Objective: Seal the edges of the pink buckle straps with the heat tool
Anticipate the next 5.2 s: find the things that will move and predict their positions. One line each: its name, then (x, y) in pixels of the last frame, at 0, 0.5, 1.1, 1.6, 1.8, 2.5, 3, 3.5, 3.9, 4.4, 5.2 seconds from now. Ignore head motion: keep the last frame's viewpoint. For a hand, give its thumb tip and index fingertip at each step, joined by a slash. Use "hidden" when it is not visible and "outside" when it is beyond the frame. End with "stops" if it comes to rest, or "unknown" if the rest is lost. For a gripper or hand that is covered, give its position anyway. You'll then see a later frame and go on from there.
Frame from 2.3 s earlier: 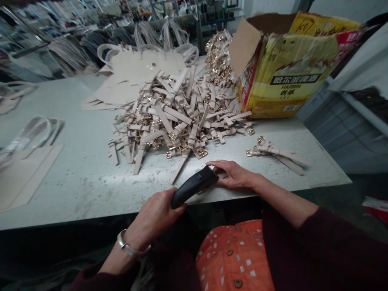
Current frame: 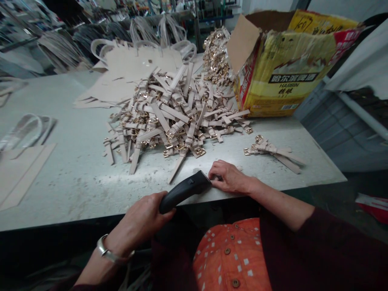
black handheld heat tool: (185, 189) (182, 193) (175, 197) (194, 183) (180, 189) (171, 202) (169, 204) (177, 201) (181, 201) (181, 197) (188, 193)
pink buckle strap: (215, 179) (215, 180) (214, 180) (222, 177) (224, 169) hidden hidden hidden hidden hidden hidden
pink buckle strap: hidden hidden hidden hidden hidden (192, 130) (190, 158) (213, 180) (214, 181) (217, 180) (222, 177)
left hand: (174, 210)/(171, 209) (171, 213)/(169, 212) (165, 216)/(161, 215) (181, 202)/(180, 198) (168, 210)/(166, 209) (159, 223)/(159, 224) (157, 226)/(158, 227) (165, 223)/(164, 221) (165, 221)/(165, 218) (166, 216)/(165, 212) (174, 213)/(171, 212)
right hand: (214, 182)/(212, 182) (213, 171)/(215, 173) (217, 181)/(212, 177) (216, 183)/(210, 167) (228, 171)/(222, 165) (197, 134)/(186, 133) (196, 163)/(187, 159) (215, 183)/(208, 181) (217, 183)/(209, 181) (222, 182)/(216, 181) (222, 182)/(214, 174)

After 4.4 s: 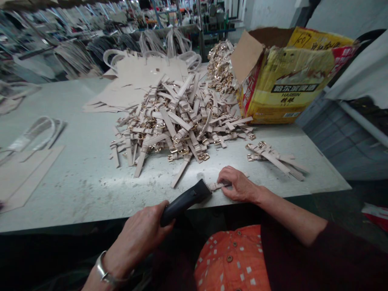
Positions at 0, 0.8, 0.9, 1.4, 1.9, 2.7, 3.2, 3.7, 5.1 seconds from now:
black handheld heat tool: (185, 201) (192, 197) (198, 196) (197, 194) (198, 195) (187, 195) (183, 189) (193, 193) (203, 198)
pink buckle strap: (220, 185) (226, 182) (227, 183) (229, 182) (230, 182) (228, 183) (226, 184) (226, 183) (230, 189)
left hand: (170, 220)/(169, 217) (178, 217)/(175, 216) (183, 214)/(180, 212) (181, 212)/(179, 211) (183, 211)/(180, 211) (176, 216)/(171, 217) (176, 208)/(171, 209) (182, 212)/(179, 212) (190, 216)/(187, 214)
right hand: (225, 187)/(220, 186) (225, 187)/(218, 178) (225, 188)/(217, 178) (228, 186)/(224, 182) (230, 188)/(222, 175) (231, 188)/(224, 177) (231, 187)/(225, 179) (225, 188)/(221, 181) (227, 192)/(219, 179)

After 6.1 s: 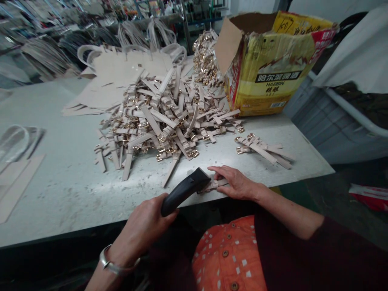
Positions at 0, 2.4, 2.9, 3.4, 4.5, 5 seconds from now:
pink buckle strap: hidden hidden (220, 120) (217, 169) (219, 175) (220, 175)
right hand: (220, 189)/(208, 169) (256, 29)/outside (224, 123)/(219, 121) (219, 168)/(216, 165) (217, 177)/(211, 174) (217, 177)/(212, 176)

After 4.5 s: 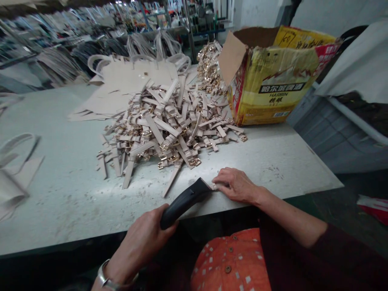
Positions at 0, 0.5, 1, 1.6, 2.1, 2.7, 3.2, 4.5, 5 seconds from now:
black handheld heat tool: (185, 201) (190, 201) (188, 199) (176, 211) (189, 201) (186, 202) (187, 197) (198, 205) (199, 199)
left hand: (175, 222)/(174, 221) (177, 222)/(177, 219) (176, 223)/(175, 220) (167, 233)/(164, 235) (174, 222)/(172, 220) (173, 223)/(171, 220) (173, 218)/(173, 214) (176, 224)/(178, 220) (181, 218)/(180, 214)
right hand: (218, 188)/(213, 184) (219, 188)/(214, 187) (227, 189)/(218, 184) (222, 192)/(219, 194) (219, 192)/(217, 191) (217, 186)/(218, 186) (222, 185)/(218, 185) (224, 186)/(214, 178) (226, 185)/(214, 174)

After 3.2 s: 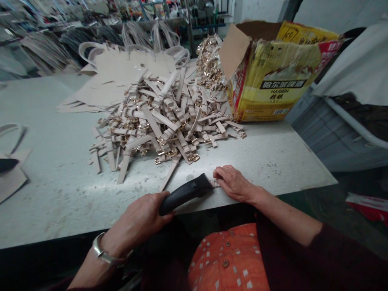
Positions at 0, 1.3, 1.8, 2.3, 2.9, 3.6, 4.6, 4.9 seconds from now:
black handheld heat tool: (185, 192) (196, 200) (197, 194) (194, 198) (192, 191) (168, 204) (174, 206) (173, 195)
pink buckle strap: (218, 183) (223, 180) (223, 179) (223, 180) (224, 181) (265, 154) stops
left hand: (171, 213)/(170, 209) (174, 219)/(175, 215) (178, 213)/(178, 209) (174, 217)/(173, 213) (176, 211)/(178, 207) (157, 224)/(158, 229) (165, 226)/(162, 227) (163, 216)/(160, 215)
right hand: (220, 180)/(216, 181) (223, 182)/(213, 174) (225, 181)/(213, 169) (224, 180)/(212, 169) (221, 186)/(211, 174) (228, 149)/(228, 142) (236, 188)/(228, 187) (230, 179)/(226, 182)

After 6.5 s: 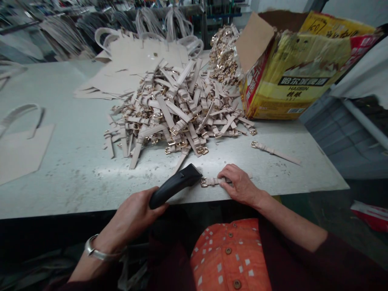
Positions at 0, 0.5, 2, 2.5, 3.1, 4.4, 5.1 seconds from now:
black handheld heat tool: (175, 184) (193, 182) (198, 183) (199, 187) (175, 194) (179, 195) (185, 182)
pink buckle strap: (221, 181) (223, 177) (229, 183) (230, 180) (274, 150) (278, 150) (278, 150)
left hand: (166, 204)/(164, 202) (180, 201)/(178, 198) (189, 203)/(185, 202) (186, 205)/(186, 203) (168, 211)/(165, 212) (170, 215)/(167, 214) (168, 198)/(167, 195)
right hand: (222, 183)/(219, 181) (223, 181)/(220, 180) (226, 186)/(225, 181) (226, 185)/(223, 176) (274, 153)/(272, 149) (246, 171)/(236, 171) (218, 175)/(215, 173)

